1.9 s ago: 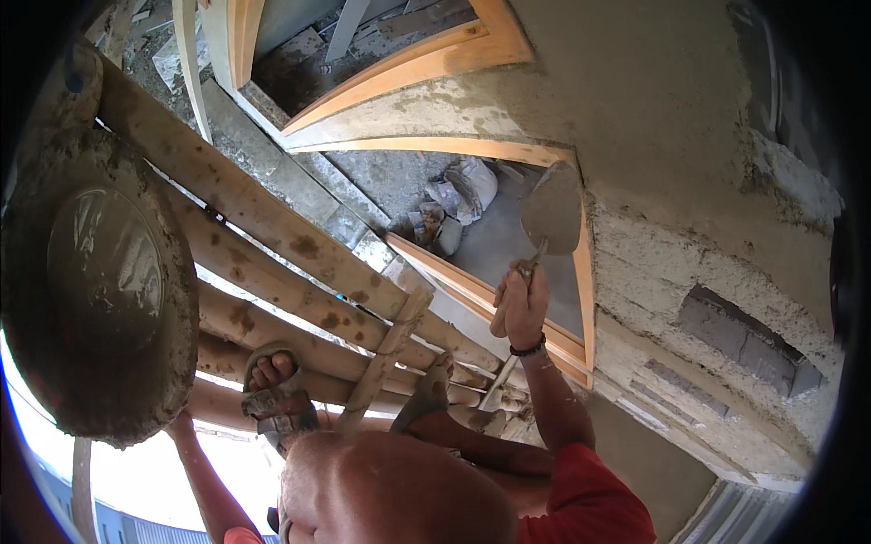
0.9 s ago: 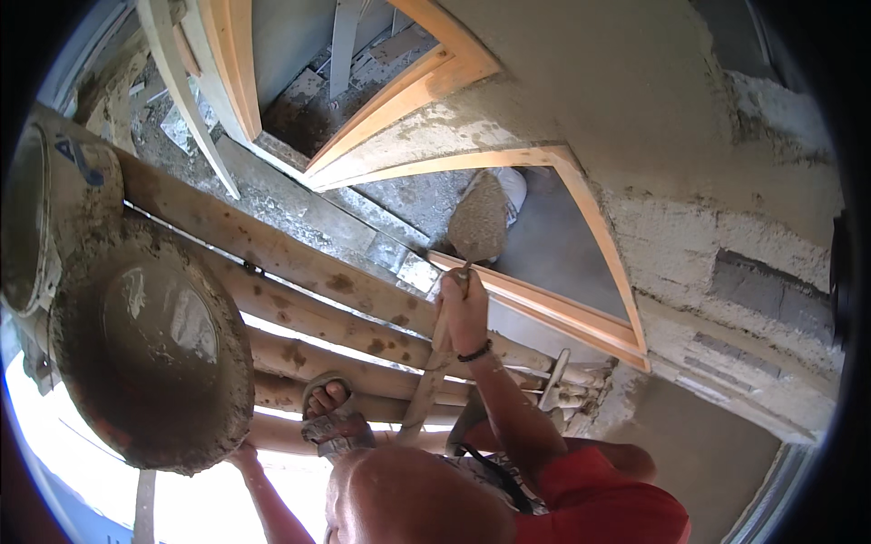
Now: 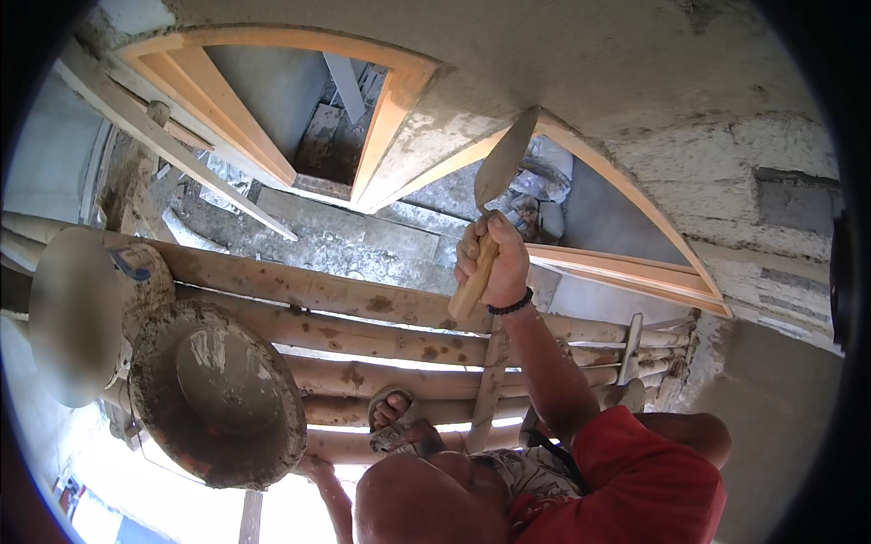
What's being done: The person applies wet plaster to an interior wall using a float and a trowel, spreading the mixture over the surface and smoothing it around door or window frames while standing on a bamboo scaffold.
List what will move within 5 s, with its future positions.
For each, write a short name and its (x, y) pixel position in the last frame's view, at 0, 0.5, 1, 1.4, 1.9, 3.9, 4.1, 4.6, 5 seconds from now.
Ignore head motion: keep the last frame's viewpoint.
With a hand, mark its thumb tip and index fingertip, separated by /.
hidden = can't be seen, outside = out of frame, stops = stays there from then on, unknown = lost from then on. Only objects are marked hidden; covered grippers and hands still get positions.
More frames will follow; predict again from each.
steel trowel with wooden handle: (494, 188) (466, 248) (525, 206) (503, 221) (647, 145) (259, 55) (243, 34) (207, 76) (167, 56)
left hand: (286, 451)/(285, 436) (294, 448)/(291, 436) (290, 451)/(288, 438) (295, 447)/(289, 437) (291, 441)/(289, 430) (287, 448)/(285, 443) (287, 444)/(284, 438) (284, 448)/(282, 441) (298, 437)/(284, 440)
right hand: (494, 220)/(481, 231) (475, 292)/(469, 289) (481, 257)/(490, 240) (510, 275)/(513, 262) (643, 216)/(657, 204) (304, 107)/(302, 64) (289, 87)/(291, 47) (256, 102)/(264, 76) (203, 69)/(221, 44)

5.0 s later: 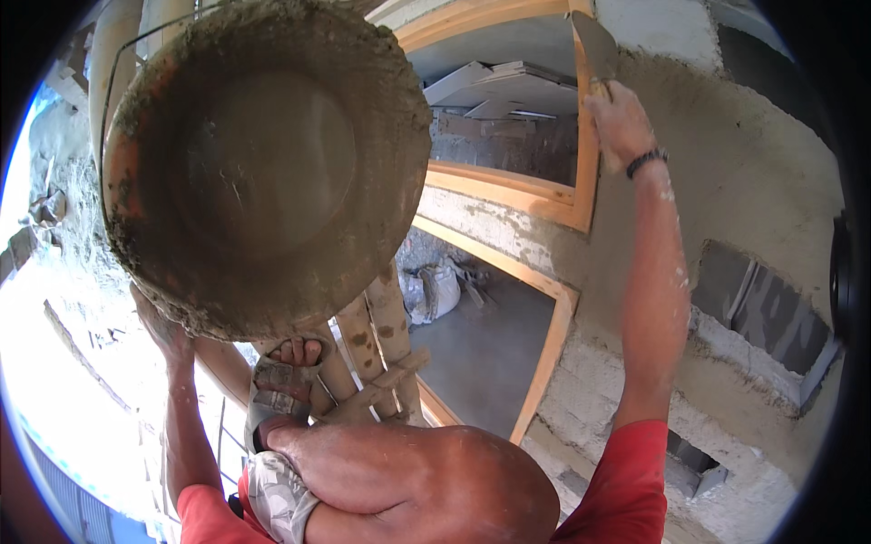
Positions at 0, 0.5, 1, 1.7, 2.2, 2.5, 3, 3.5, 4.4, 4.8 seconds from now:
steel trowel with wooden handle: (599, 65) (563, 220) (555, 205) (542, 167) (487, 194) (534, 212) (538, 188) (527, 158) (485, 127) (532, 157)
left hand: (178, 288)/(150, 271) (184, 314)/(145, 282) (180, 308)/(153, 278) (176, 309)/(150, 278) (176, 312)/(148, 281) (171, 311)/(150, 278) (173, 313)/(141, 278) (173, 320)/(149, 288) stops
right hand: (589, 100)/(596, 104) (563, 267)/(569, 254) (521, 255)/(535, 233) (496, 190)/(519, 187) (454, 234)/(465, 220) (492, 222)/(497, 218) (509, 151)/(506, 152) (547, 147)/(532, 135) (515, 132)/(505, 122) (542, 130)/(531, 117)

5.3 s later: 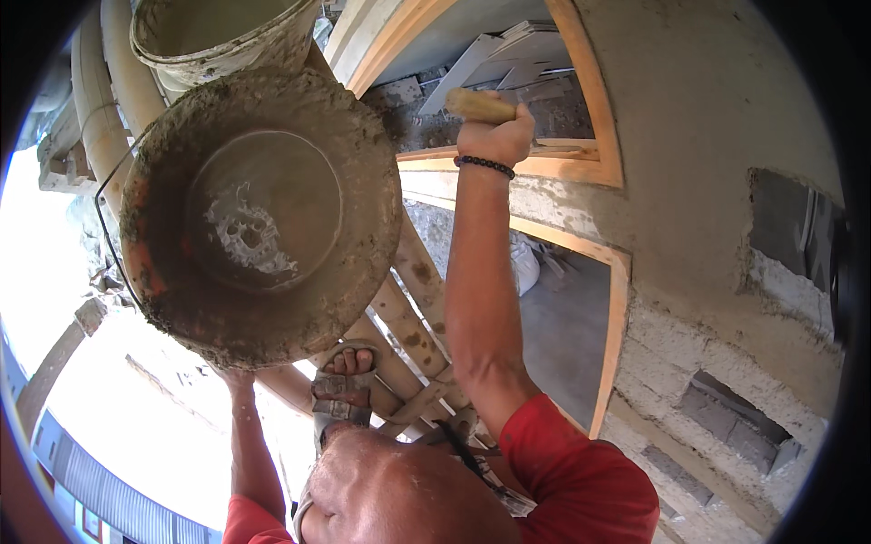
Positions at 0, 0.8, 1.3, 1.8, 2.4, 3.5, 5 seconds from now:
steel trowel with wooden handle: (493, 110) (502, 209) (580, 249) (582, 230) (576, 224) (576, 209) (565, 145)
left hand: (241, 347)/(219, 328) (238, 347)/(211, 326) (230, 338)/(199, 314) (230, 336)/(209, 313) (226, 327)/(210, 311) (213, 324)/(198, 306) (228, 330)/(210, 310)
right hand: (524, 108)/(512, 98) (471, 236)/(467, 231) (546, 269)/(538, 270) (554, 252)/(549, 255) (545, 246)/(540, 251) (543, 229)/(537, 235) (531, 172)/(529, 182)

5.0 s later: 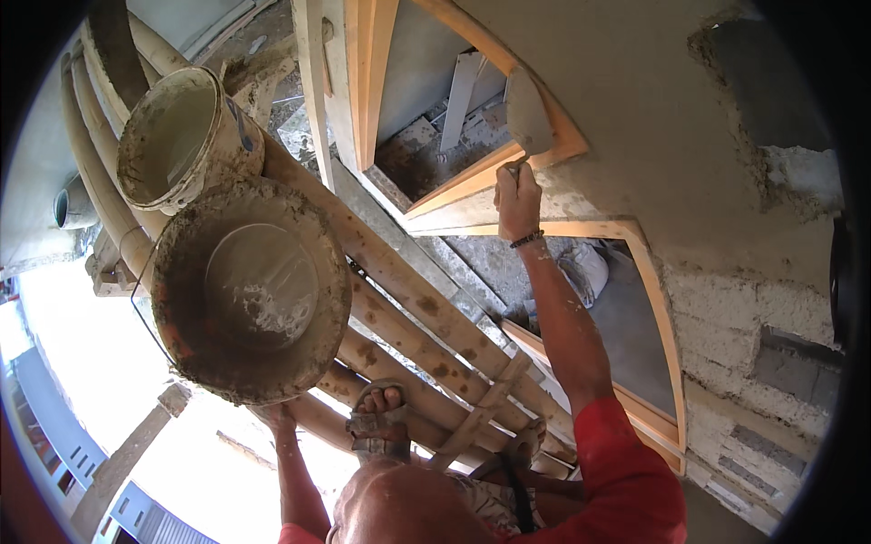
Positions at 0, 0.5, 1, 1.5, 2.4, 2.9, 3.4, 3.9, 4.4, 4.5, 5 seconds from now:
steel trowel with wooden handle: (528, 133) (521, 122) (517, 118) (501, 103) (458, 54) (470, 64) (443, 44) (500, 63) (576, 138) (567, 144) (551, 162)
left hand: (270, 387)/(258, 373) (275, 384)/(250, 374) (278, 393)/(249, 379) (278, 395)/(248, 380) (279, 394)/(251, 374) (277, 395)/(254, 375) (279, 395)/(253, 376) (279, 400)/(256, 384) (288, 398)/(262, 382) stops
right hand: (505, 174)/(510, 185) (497, 164)/(501, 174) (492, 155)/(499, 164) (477, 141)/(482, 150) (431, 82)/(450, 89) (441, 99)/(461, 104) (418, 77)/(440, 82) (534, 99)/(560, 93) (595, 193)/(612, 178) (584, 195)/(600, 182) (563, 205)/(577, 191)

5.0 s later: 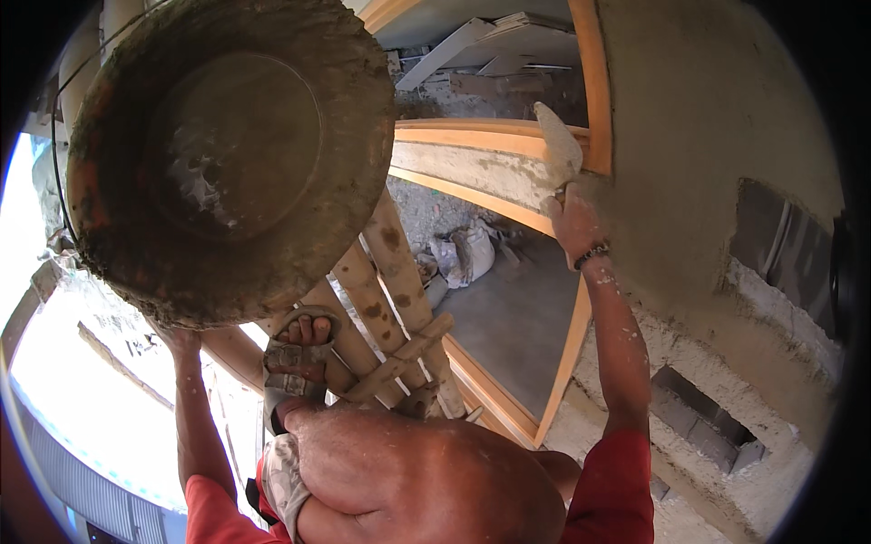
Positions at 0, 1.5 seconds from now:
steel trowel with wooden handle: (561, 160) (491, 294)
left hand: (186, 305)/(158, 279) (128, 247)/(145, 204)
right hand: (554, 199)/(567, 194) (496, 340)/(502, 325)

